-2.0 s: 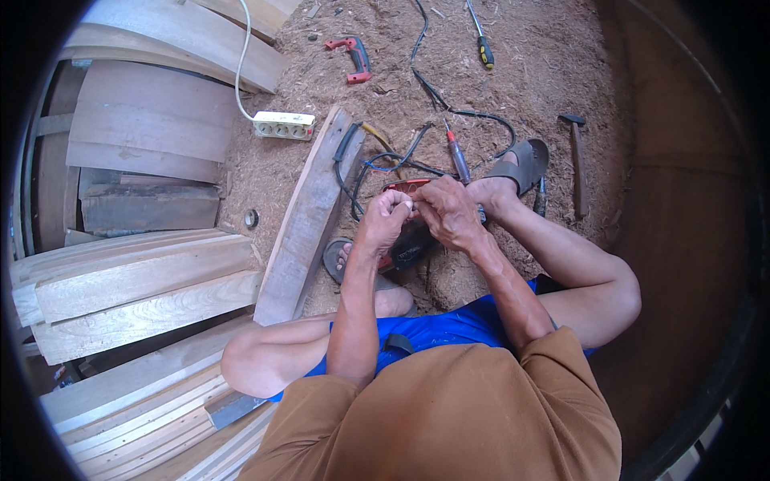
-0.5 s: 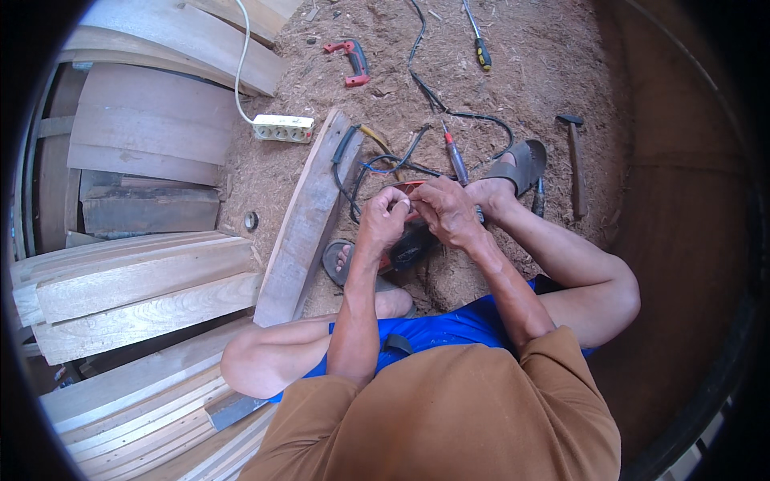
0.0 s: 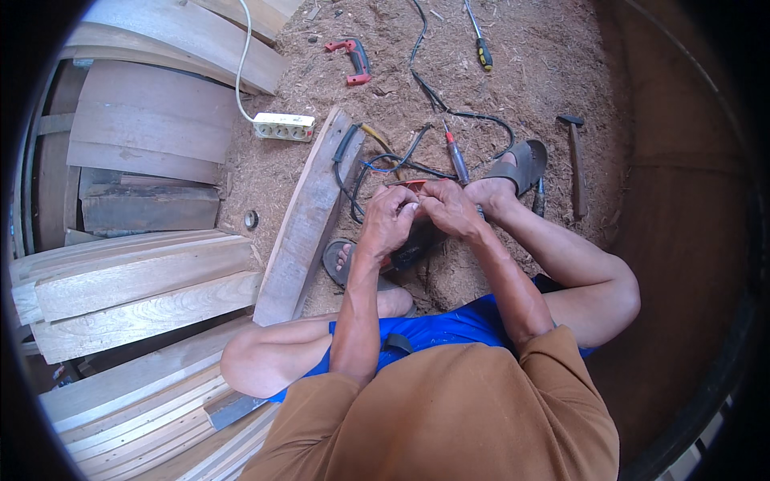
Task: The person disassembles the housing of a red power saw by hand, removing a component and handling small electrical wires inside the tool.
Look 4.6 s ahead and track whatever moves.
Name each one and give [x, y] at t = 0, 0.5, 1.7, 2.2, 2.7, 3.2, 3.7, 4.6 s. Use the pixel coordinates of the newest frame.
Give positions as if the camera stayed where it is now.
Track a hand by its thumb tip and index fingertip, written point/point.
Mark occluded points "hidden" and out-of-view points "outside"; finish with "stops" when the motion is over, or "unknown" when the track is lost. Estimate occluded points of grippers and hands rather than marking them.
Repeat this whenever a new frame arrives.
thin electrical wires: [417, 201] [413, 200] [412, 201] [415, 201] [416, 200] [413, 200] [410, 203] [404, 208]
left hand: [410, 202]/[410, 199] [403, 205]/[402, 193] [401, 205]/[401, 204] [411, 204]/[412, 203] [411, 203]/[412, 202] [408, 203]/[407, 202] [402, 209]/[402, 189] [204, 160]/[206, 143]
right hand: [425, 202]/[426, 202] [429, 200]/[426, 185] [428, 198]/[429, 196] [423, 201]/[424, 196] [422, 202]/[425, 199] [423, 204]/[421, 203] [422, 204]/[415, 190] [421, 206]/[424, 201]

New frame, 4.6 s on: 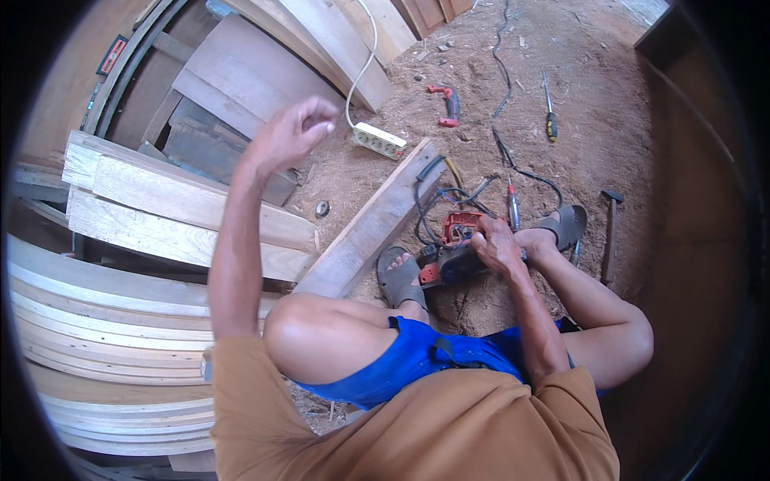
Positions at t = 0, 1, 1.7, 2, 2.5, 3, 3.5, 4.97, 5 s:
roll of black electrical tape: [322, 209] [319, 203] [469, 229] [479, 242] [478, 249] [476, 265] [453, 287] [475, 269] [475, 269]
left hand: [331, 129]/[333, 119] [319, 207]/[312, 199] [461, 238]/[479, 213] [470, 248]/[483, 218] [468, 246]/[468, 237] [462, 256]/[460, 255] [450, 267]/[447, 261] [466, 258]/[461, 263] [466, 258]/[461, 263]
right hand: [478, 236]/[480, 234] [500, 222]/[498, 219] [483, 245]/[486, 231] [480, 252]/[483, 256] [477, 261]/[486, 260] [482, 277]/[487, 277] [459, 289]/[465, 294] [476, 263]/[481, 255] [475, 263]/[480, 255]

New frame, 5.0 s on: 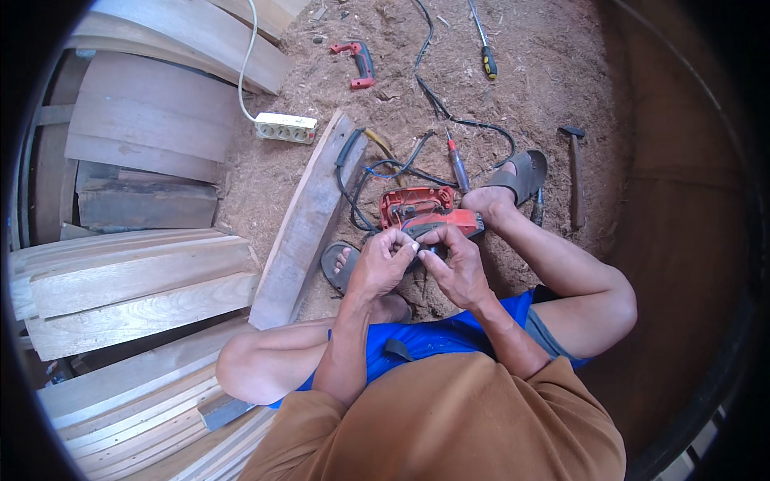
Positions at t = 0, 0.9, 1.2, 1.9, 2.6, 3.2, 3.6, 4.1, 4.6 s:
left hand: [414, 246]/[410, 251] [419, 260]/[413, 262] [417, 258]/[412, 262] [408, 256]/[406, 258] [400, 255]/[396, 258] [400, 250]/[396, 252] [398, 223]/[398, 224] [402, 228]/[406, 222] [413, 229]/[413, 227]
right hand: [425, 254]/[429, 242] [424, 271]/[423, 264] [421, 271]/[422, 264] [424, 277]/[419, 259] [417, 268]/[413, 259] [418, 257]/[421, 252] [423, 244]/[423, 245] [421, 234]/[417, 237] [421, 233]/[418, 239]

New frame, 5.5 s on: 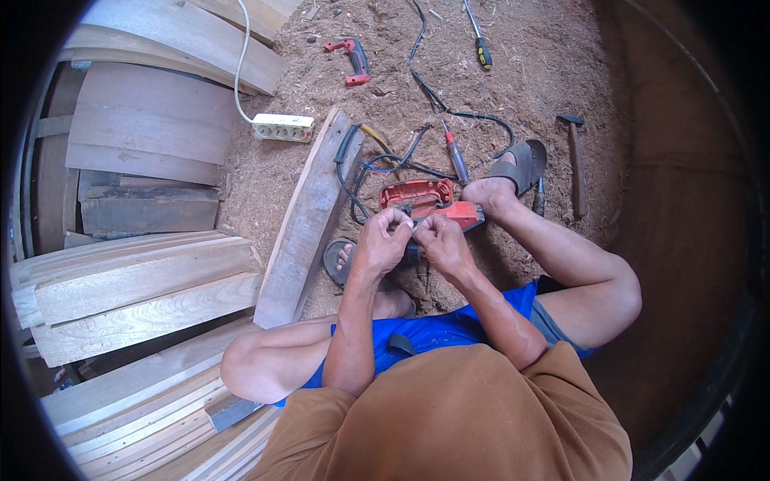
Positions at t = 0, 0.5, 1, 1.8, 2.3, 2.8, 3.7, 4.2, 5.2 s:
roll of black electrical tape: [414, 251] [413, 253] [412, 252] [411, 249] [411, 249] [414, 248] [413, 249] [416, 247] [414, 216]

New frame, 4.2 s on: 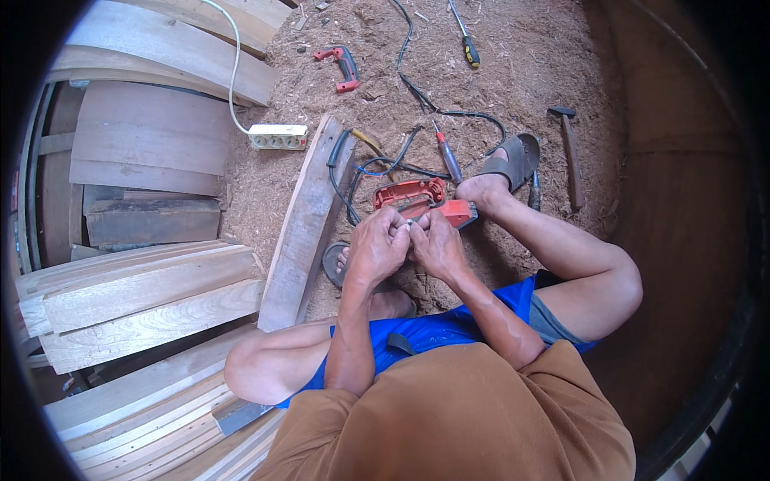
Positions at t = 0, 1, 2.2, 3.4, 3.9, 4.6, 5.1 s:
roll of black electrical tape: [410, 247] [407, 216] [394, 197] [406, 221] [417, 240] [411, 258] [404, 260]
left hand: [403, 229]/[397, 229] [406, 230]/[400, 234] [400, 211]/[391, 195] [403, 218]/[400, 203] [411, 226]/[406, 214] [393, 233]/[397, 216] [397, 235]/[394, 214]
right hand: [411, 227]/[423, 228] [418, 224]/[419, 227] [424, 217]/[417, 227] [419, 238]/[410, 216] [424, 239]/[432, 238] [405, 243]/[404, 246] [400, 243]/[403, 248]

